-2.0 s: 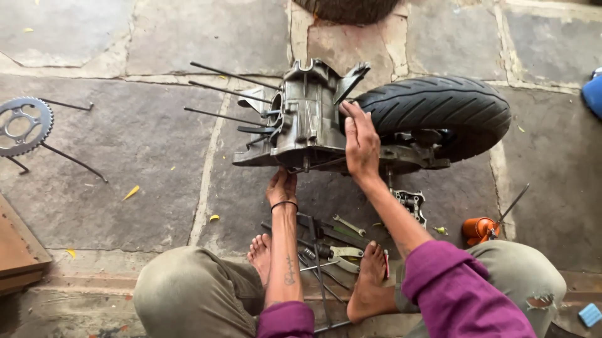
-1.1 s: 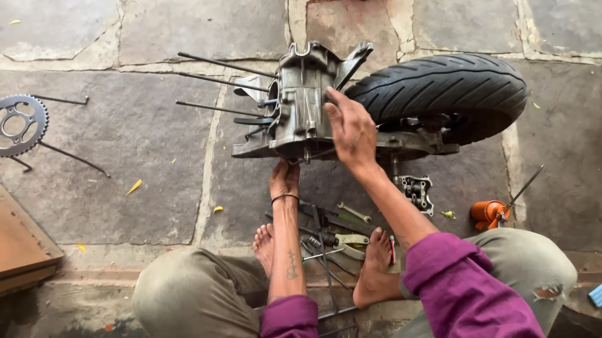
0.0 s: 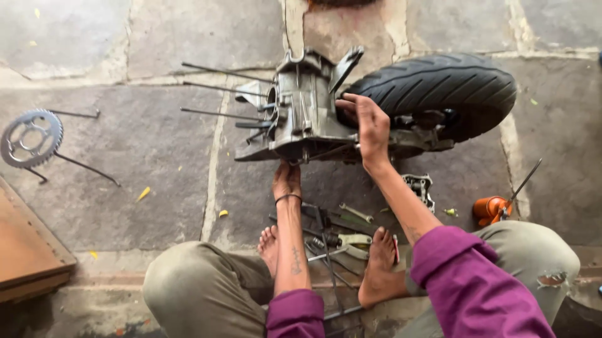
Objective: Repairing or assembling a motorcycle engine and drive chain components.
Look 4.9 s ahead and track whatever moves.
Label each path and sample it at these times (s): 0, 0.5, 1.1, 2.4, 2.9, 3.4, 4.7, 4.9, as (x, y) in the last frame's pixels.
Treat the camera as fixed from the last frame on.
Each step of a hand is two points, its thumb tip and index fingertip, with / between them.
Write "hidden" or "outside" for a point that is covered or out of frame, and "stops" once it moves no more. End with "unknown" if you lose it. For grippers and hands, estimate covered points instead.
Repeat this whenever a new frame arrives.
long offset ring spanner: (333, 152) (339, 158) (334, 196) (335, 176) (341, 180) (354, 196) (344, 219) (343, 225)
left hand: (284, 167)/(282, 163) (286, 167)/(285, 163) (287, 156)/(283, 156) (288, 158)/(280, 157) (315, 161)/(315, 157) (342, 152)/(347, 150) (339, 155)/(342, 154) (342, 156)/(348, 157)
right hand: (356, 102)/(343, 100) (357, 156)/(367, 149) (350, 206)/(354, 205) (353, 188)/(347, 193) (356, 193)/(353, 197) (360, 204)/(360, 207) (350, 230)/(348, 233) (343, 233)/(342, 236)

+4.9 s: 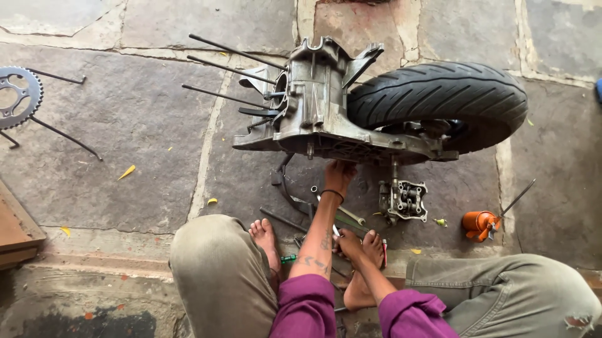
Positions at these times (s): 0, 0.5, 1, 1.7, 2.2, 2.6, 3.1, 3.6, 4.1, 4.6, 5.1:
long offset ring spanner: (334, 224) (331, 226) (331, 227) (331, 228) (331, 226) (331, 225) (329, 225) (315, 204) (324, 227) stops
left hand: (343, 155)/(349, 157) (339, 161)/(341, 157) (340, 158)/(344, 159) (342, 163)/(345, 158) (341, 158)/(344, 155) (343, 157)/(351, 161) (344, 155)/(348, 162) (339, 159)/(345, 160) (338, 161)/(341, 158) (337, 163)/(342, 161) (338, 157)/(341, 168)

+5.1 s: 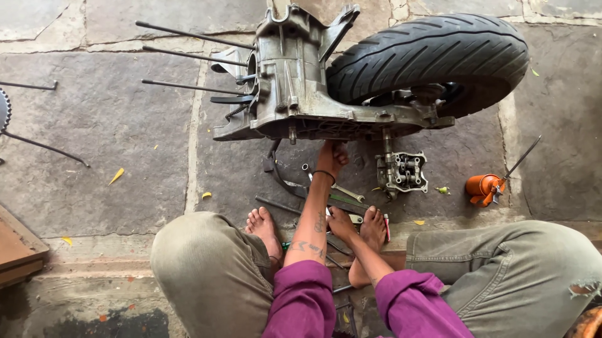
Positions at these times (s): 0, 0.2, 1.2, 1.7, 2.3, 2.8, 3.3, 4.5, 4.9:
left hand: (331, 135)/(335, 146) (339, 141)/(339, 134) (348, 127)/(351, 130) (344, 138)/(344, 140) (338, 141)/(340, 148) (340, 142)/(348, 144) (338, 141)/(346, 145) (336, 143)/(341, 139) (332, 137)/(339, 140)

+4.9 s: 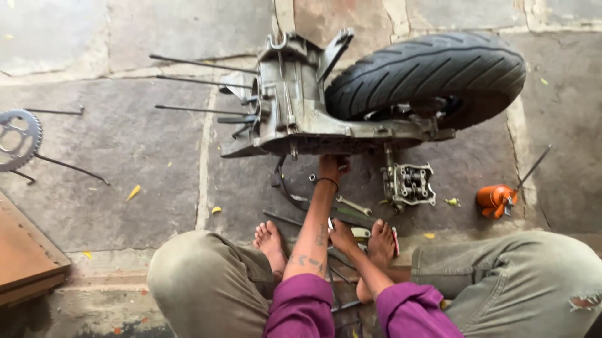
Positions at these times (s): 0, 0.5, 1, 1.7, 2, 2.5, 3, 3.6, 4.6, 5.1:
long offset ring spanner: (329, 221) (325, 213) (323, 210) (326, 216) (326, 215) (327, 216) (328, 217) (329, 217) (328, 213) (329, 209)
left hand: (337, 147)/(343, 150) (344, 162)/(343, 159) (332, 151)/(336, 146) (335, 150)/(339, 149) (335, 148)/(340, 151) (335, 148)/(343, 152) (338, 147)/(345, 154) (340, 146)/(346, 153) (299, 157)/(337, 152) (332, 151)/(340, 143)

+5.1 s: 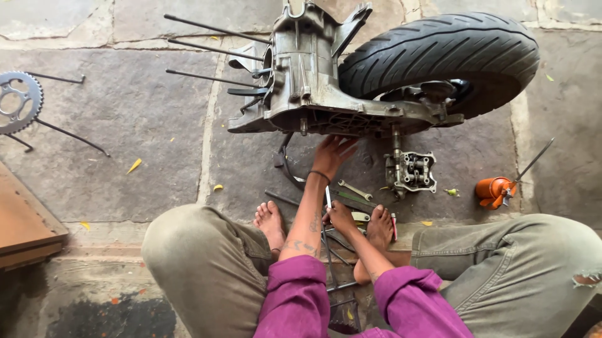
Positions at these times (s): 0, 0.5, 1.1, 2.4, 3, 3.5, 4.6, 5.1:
long offset ring spanner: (328, 197) (335, 201) (333, 201) (337, 145) (335, 140) (324, 146) (289, 143) (263, 142)
left hand: (336, 137)/(344, 129) (346, 134)/(352, 138) (346, 133)/(351, 134) (306, 147)/(301, 133) (312, 137)/(304, 127) (312, 134)/(302, 129) (249, 105)/(239, 95) (229, 98)/(230, 94)
right hand: (329, 207)/(327, 209) (328, 208)/(331, 206) (335, 203)/(335, 206) (354, 150)/(359, 143) (353, 143)/(355, 139) (333, 153)/(331, 147) (282, 147)/(279, 147) (270, 139)/(255, 143)

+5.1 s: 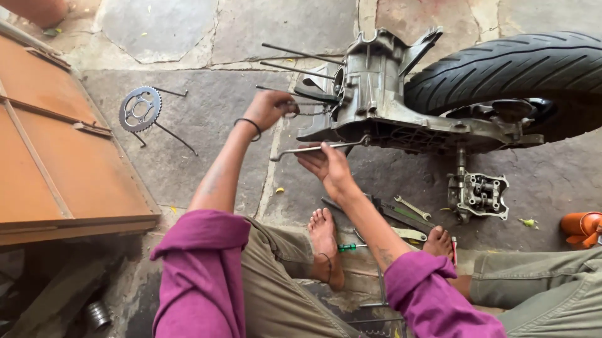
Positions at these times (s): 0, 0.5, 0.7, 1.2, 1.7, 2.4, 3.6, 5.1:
long offset ring spanner: (318, 148) (393, 141) (409, 144) (421, 141) (397, 158) (378, 175) hidden hidden
metal timing chain: (310, 113) (299, 98) stops
left hand: (293, 109)/(293, 107) (269, 91)/(274, 84) (269, 83)/(274, 77) (264, 82)/(269, 76) stops
right hand: (325, 146)/(311, 149) (389, 131)/(368, 131) (401, 135)/(381, 138) (427, 142)/(416, 137) (415, 162)/(407, 160) (385, 176)/(383, 175) (369, 159)/(366, 156) (359, 139)/(368, 135)

